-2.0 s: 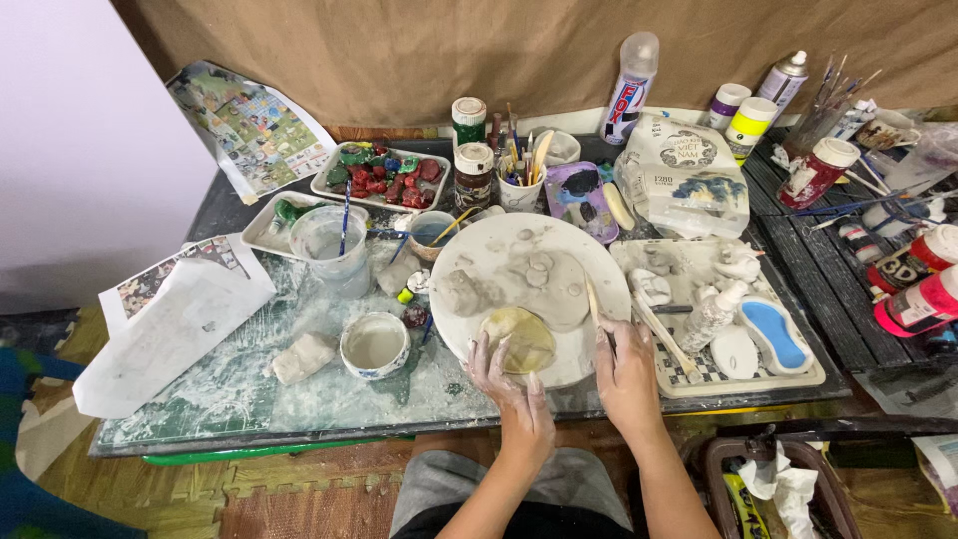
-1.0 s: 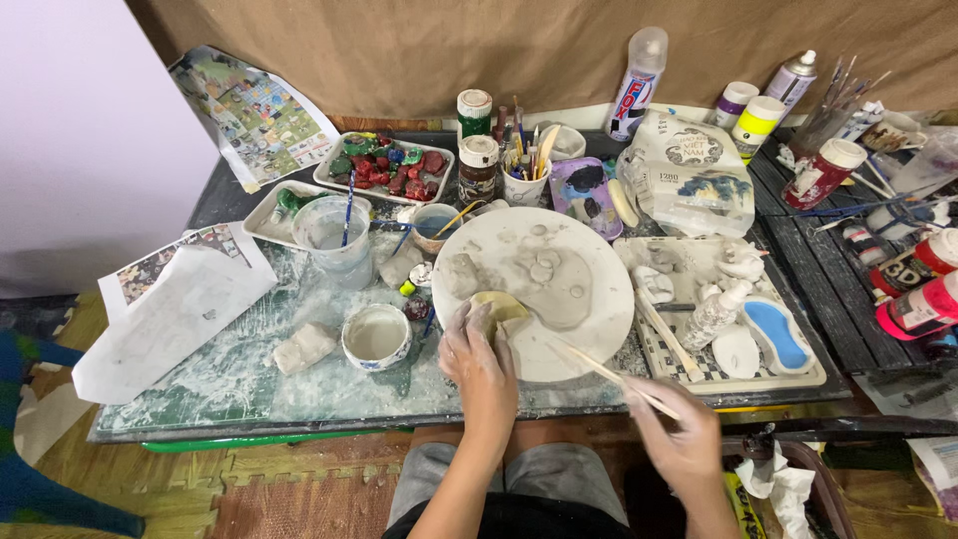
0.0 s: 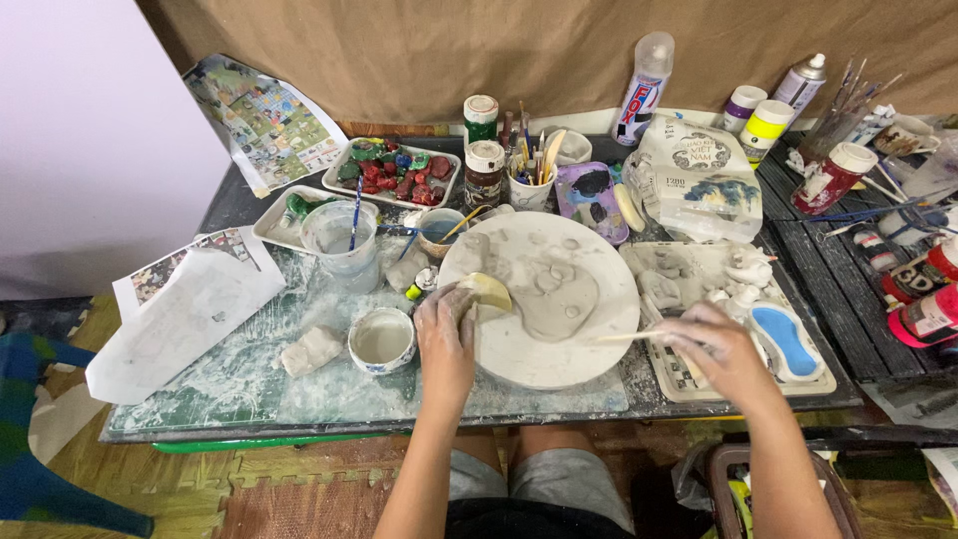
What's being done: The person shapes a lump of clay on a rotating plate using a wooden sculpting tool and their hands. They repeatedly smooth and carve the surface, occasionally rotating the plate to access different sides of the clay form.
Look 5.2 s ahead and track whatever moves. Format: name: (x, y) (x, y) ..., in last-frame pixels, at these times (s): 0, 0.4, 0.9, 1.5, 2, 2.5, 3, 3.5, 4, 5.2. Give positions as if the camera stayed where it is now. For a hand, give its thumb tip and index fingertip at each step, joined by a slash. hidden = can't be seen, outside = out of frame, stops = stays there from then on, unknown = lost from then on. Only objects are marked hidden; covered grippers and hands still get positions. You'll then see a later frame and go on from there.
wooden sculpting tool: (636, 335) (593, 336) (654, 321) (564, 346) (650, 331) (578, 351) (621, 359) (633, 355) (635, 355) (626, 352)
round yellow sponge: (484, 292) (478, 290) (478, 281) (516, 218) (454, 275) (454, 275) (454, 275) (486, 315) (500, 318) (427, 266)
flat sculpted clay form: (554, 292) (554, 292) (550, 294) (550, 294) (549, 293) (554, 289) (551, 278) (548, 268) (543, 267) (550, 275)
left hand: (472, 313)/(464, 291) (492, 323)/(471, 297) (475, 312)/(471, 302) (514, 242)/(494, 210) (468, 293)/(450, 264) (492, 342)/(480, 318) (463, 344)/(430, 322) (533, 366)/(468, 307) (552, 366)/(519, 323) (469, 294)/(406, 253)
right hand: (662, 341)/(649, 330) (615, 343)/(604, 330) (697, 331)/(686, 313) (585, 359)/(579, 346) (676, 345)/(668, 329) (594, 365)/(593, 351) (634, 373)/(632, 354) (637, 371)/(640, 353) (641, 371)/(643, 354) (628, 365)/(636, 354)

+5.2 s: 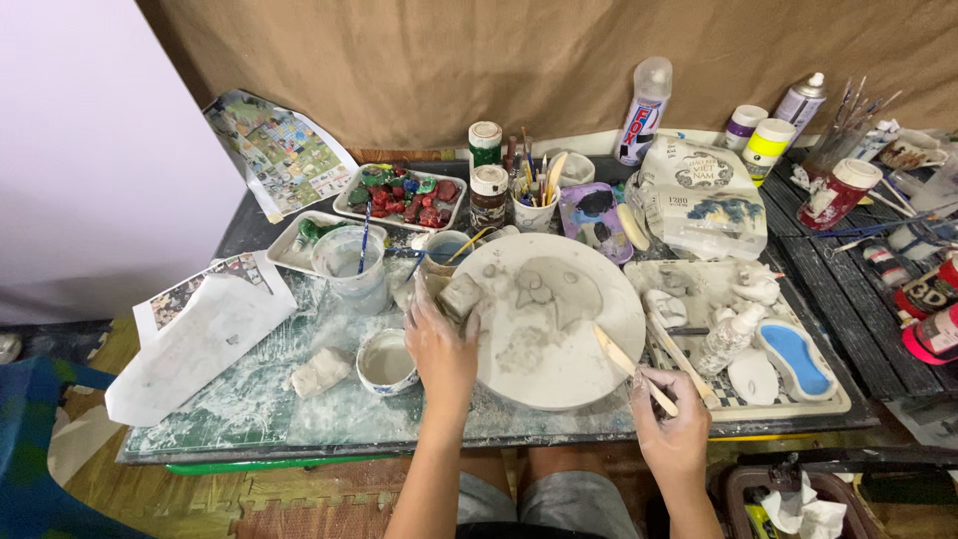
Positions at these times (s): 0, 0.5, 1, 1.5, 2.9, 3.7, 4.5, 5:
wooden sculpting tool: (635, 368) (624, 370) (555, 355) (554, 355) (555, 347) (558, 371) (574, 355) (579, 370)
round yellow sponge: (428, 290) (442, 382) stops
flat sculpted clay form: (557, 292) (551, 281) (539, 283) stops
left hand: (477, 311)/(414, 272) (529, 369)/(512, 338) (558, 429)/(556, 396) (564, 437)/(559, 397) (574, 438)/(565, 400) (578, 442)/(566, 396) (568, 435)/(568, 393) (567, 434)/(564, 393)
right hand: (637, 381)/(646, 370) (630, 385)/(633, 370) (561, 373)/(561, 353) (562, 376)/(565, 361) (559, 365)/(565, 351) (562, 384)/(567, 376) (587, 378)/(585, 359) (583, 387)/(583, 380)

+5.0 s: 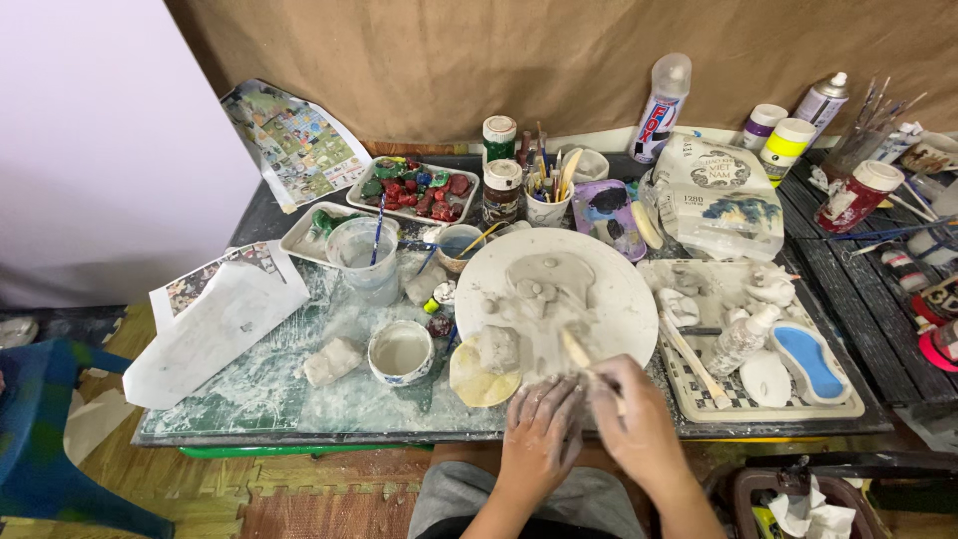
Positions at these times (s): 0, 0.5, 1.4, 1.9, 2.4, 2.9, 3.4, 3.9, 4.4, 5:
wooden sculpting tool: (590, 368) (593, 340) (594, 338) (601, 350) (609, 337) (600, 364) (599, 349) (560, 354) (524, 322) (532, 333)
left hand: (576, 432)/(574, 391) (553, 420)/(553, 386) (549, 421)/(551, 388) (548, 420)/(550, 387) (548, 419)/(550, 387) (548, 418)/(552, 384) (549, 419)/(551, 386) (561, 428)/(558, 389) (581, 437)/(577, 405) (581, 438)/(576, 409)
right hand: (593, 385)/(594, 379) (601, 365)/(598, 341) (601, 360)/(599, 339) (607, 374)/(606, 353) (612, 354)/(609, 334) (601, 379)/(595, 365) (600, 365)/(594, 353) (571, 376)/(560, 356) (535, 347)/(527, 325) (545, 361)/(537, 343)

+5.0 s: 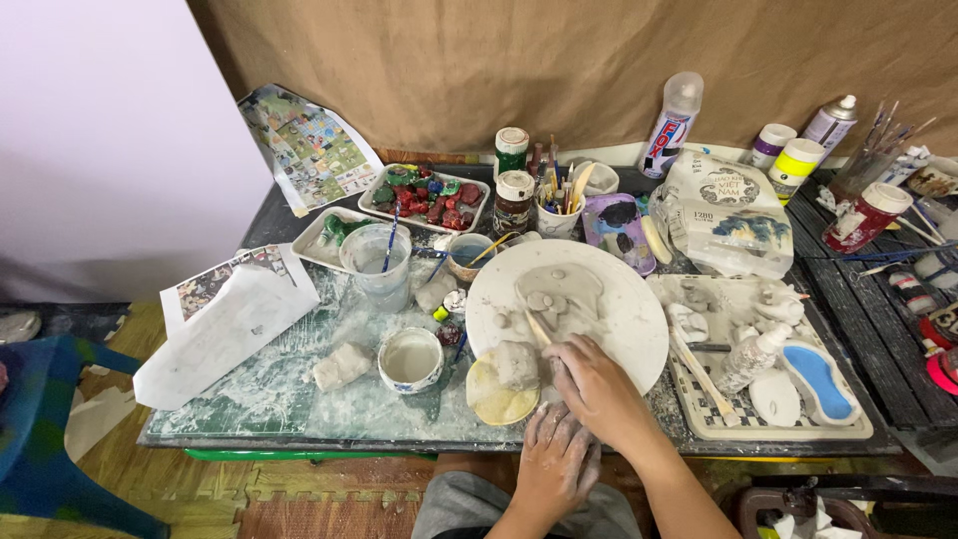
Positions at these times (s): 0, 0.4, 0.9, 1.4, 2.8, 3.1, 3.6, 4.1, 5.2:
wooden sculpting tool: (548, 346) (570, 360) (598, 378) (582, 356) (574, 363) (622, 376) (624, 365) (611, 351) (612, 345)
left hand: (594, 453)/(590, 423) (593, 453)/(590, 420) (595, 450)/(596, 414) (595, 452)/(593, 420) (591, 450)/(591, 420) (585, 445)/(589, 414) (568, 441)/(574, 408) stops
right hand: (560, 374)/(552, 355) (578, 384)/(571, 371) (613, 403)/(602, 388) (591, 377)/(582, 364) (582, 388)/(572, 360) (638, 396)/(633, 371) (633, 388)/(633, 367) (622, 373)/(625, 355) (621, 362)/(625, 353)

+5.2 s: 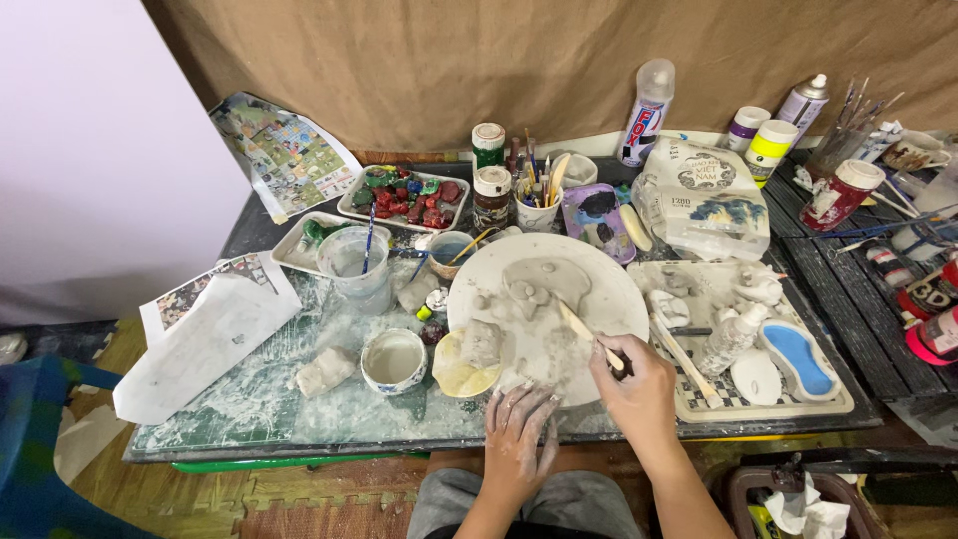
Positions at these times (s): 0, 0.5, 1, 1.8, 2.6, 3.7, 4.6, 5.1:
wooden sculpting tool: (587, 334) (592, 343) (630, 352) (636, 367) (685, 372) (615, 371) (609, 374) (607, 323)
flat sculpted clay form: (545, 286) (545, 286) (545, 286) (547, 286) (563, 308) (555, 321) (551, 323) (546, 320)
left hand: (549, 429)/(552, 400) (549, 431)/(552, 401) (550, 433)/(552, 402) (544, 421)/(546, 396) (502, 390)/(499, 368) (466, 353)/(463, 331) (500, 369)/(490, 333) (491, 369)/(490, 330)
right hand: (596, 350)/(600, 341) (605, 362)/(609, 353) (636, 369)/(642, 359) (640, 393)/(645, 377) (699, 396)/(704, 381) (651, 386)/(641, 370) (644, 400)/(640, 381) (628, 358)/(626, 335)

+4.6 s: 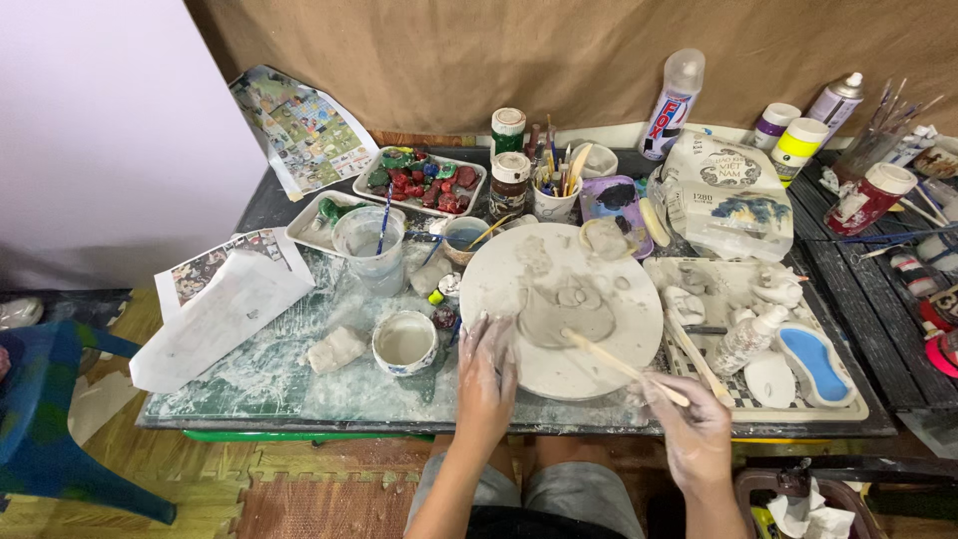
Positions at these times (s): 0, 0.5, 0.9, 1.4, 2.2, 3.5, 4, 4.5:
wooden sculpting tool: (624, 367) (624, 315) (625, 321) (625, 321) (625, 321) (625, 321) hidden hidden
round yellow sponge: (597, 238) (597, 238) (597, 238) (608, 236) (618, 234) (637, 280) (638, 303) (630, 313)
small grey clay lump: (608, 238) (608, 238) (608, 238) (588, 226) (551, 249) stops
left hand: (510, 357)/(503, 321) (501, 357)/(502, 317) (502, 357)/(501, 314) (501, 359)/(500, 319) (498, 355)/(500, 318) (604, 355)/(577, 311) (600, 354)/(572, 323) (588, 354)/(584, 331)
right hand: (655, 394)/(652, 375) (641, 352)/(639, 328) (615, 259)/(643, 224) (576, 251)/(597, 198) (633, 238)/(629, 224) (656, 308)/(663, 302) (647, 330)/(645, 329) (629, 351)/(630, 341)

